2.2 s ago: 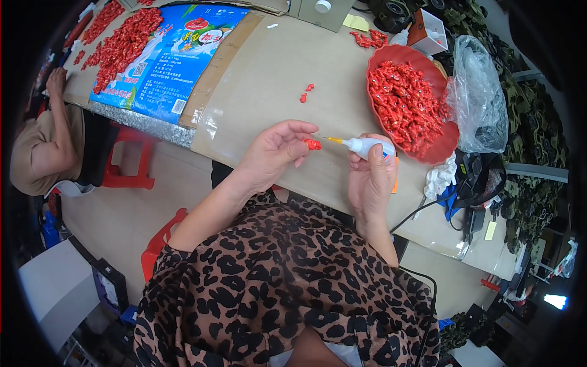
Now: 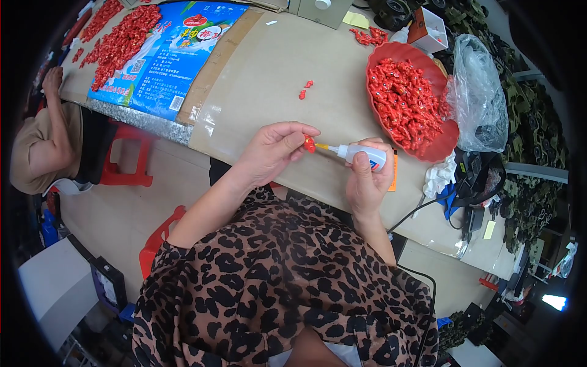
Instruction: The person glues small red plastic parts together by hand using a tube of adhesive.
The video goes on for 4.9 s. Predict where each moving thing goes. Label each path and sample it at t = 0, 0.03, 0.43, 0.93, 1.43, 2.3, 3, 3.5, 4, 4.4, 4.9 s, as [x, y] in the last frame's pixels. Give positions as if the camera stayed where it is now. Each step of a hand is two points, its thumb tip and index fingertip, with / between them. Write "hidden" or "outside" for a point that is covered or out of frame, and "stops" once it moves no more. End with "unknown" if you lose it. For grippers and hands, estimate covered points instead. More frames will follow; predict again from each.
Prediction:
white glue bottle with yellow nozzle: [360, 155] [361, 155] [360, 156] [367, 154] [363, 152] [363, 153] [359, 154] [356, 157] [366, 155] [367, 137] [342, 97]
red plastic body piece: [309, 144] [309, 144] [310, 144] [312, 136] [310, 135] [310, 135] [307, 134] [307, 135] [308, 136] [310, 131] [305, 138]
left hand: [304, 135]/[318, 135] [304, 135]/[318, 134] [304, 137]/[319, 133] [304, 139]/[315, 128] [309, 143]/[312, 125] [308, 143]/[311, 125] [308, 143]/[309, 125] [309, 145]/[310, 127] [308, 143]/[310, 124] [300, 132]/[306, 125] [292, 132]/[301, 132]
right hand: [361, 155]/[364, 148] [361, 155]/[364, 148] [361, 155]/[364, 148] [369, 153]/[374, 148] [363, 149]/[368, 145] [363, 149]/[368, 145] [358, 152]/[364, 147] [349, 155]/[362, 149] [361, 153]/[372, 146] [362, 143]/[368, 128] [324, 104]/[332, 95]

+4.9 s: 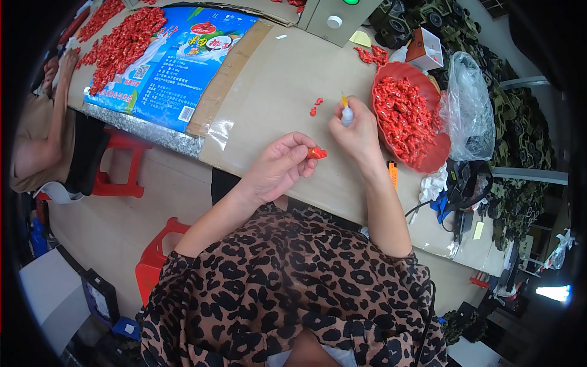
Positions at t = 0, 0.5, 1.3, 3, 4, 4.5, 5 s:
white glue bottle with yellow nozzle: [347, 114] [346, 113] [363, 177] [358, 176] [354, 173] stops
red plastic body piece: [316, 153] [318, 152] [329, 166] [326, 165] stops
small red plastic claw piece: [313, 111] [325, 130] [345, 165] [334, 168] [332, 167] [331, 167] hidden
left hand: [304, 148]/[313, 147] [309, 155]/[316, 147] [324, 164]/[330, 159] [323, 167]/[332, 158] [322, 170]/[330, 160] stops
right hand: [330, 120]/[337, 111] [327, 113]/[327, 111] [351, 165]/[347, 161] [337, 170]/[336, 170] stops

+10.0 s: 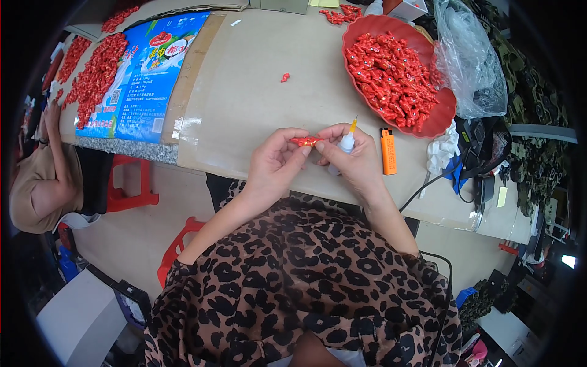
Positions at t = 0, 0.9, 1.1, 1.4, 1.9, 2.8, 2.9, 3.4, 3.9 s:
white glue bottle with yellow nozzle: [344, 150] [343, 145] [343, 144] [340, 144] [342, 142] [353, 139] [350, 136] [344, 132] [363, 122]
red plastic body piece: hidden hidden hidden hidden hidden hidden hidden [225, 3] [277, 124]
left hand: [307, 152]/[309, 135] [308, 147]/[312, 133] [309, 150]/[313, 136] [308, 152]/[311, 139] [310, 150]/[313, 138] [257, 14]/[258, 9] outside [229, 5]/[224, 1] [286, 134]/[287, 118]
right hand: [321, 145]/[321, 138] [320, 142]/[320, 141] [319, 142]/[319, 142] [317, 143]/[317, 144] [319, 139]/[319, 141] [354, 135]/[351, 118] [355, 133]/[349, 115] [351, 134]/[348, 119] [375, 125]/[366, 111]

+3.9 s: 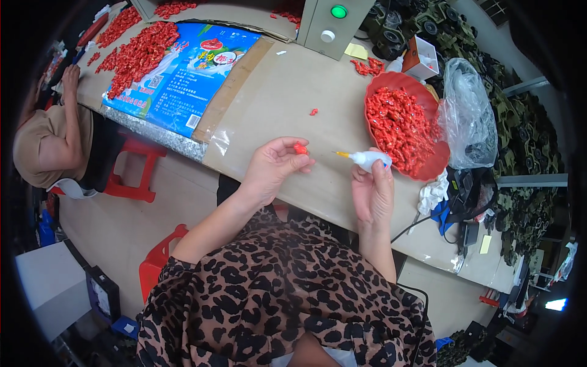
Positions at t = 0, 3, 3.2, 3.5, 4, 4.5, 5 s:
white glue bottle with yellow nozzle: [371, 161] [354, 174] stops
red plastic body piece: [300, 149] [309, 159] stops
left hand: [306, 158]/[309, 146] [316, 167]/[309, 155] stops
right hand: [380, 163]/[374, 152] [348, 178]/[362, 167] unknown

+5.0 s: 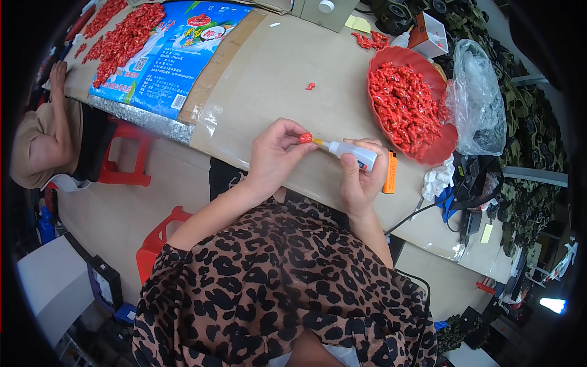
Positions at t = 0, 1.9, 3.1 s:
white glue bottle with yellow nozzle: [353, 153] [357, 148] [369, 144]
right hand: [346, 155]/[360, 146] [355, 149]/[363, 140] [370, 143]/[372, 136]

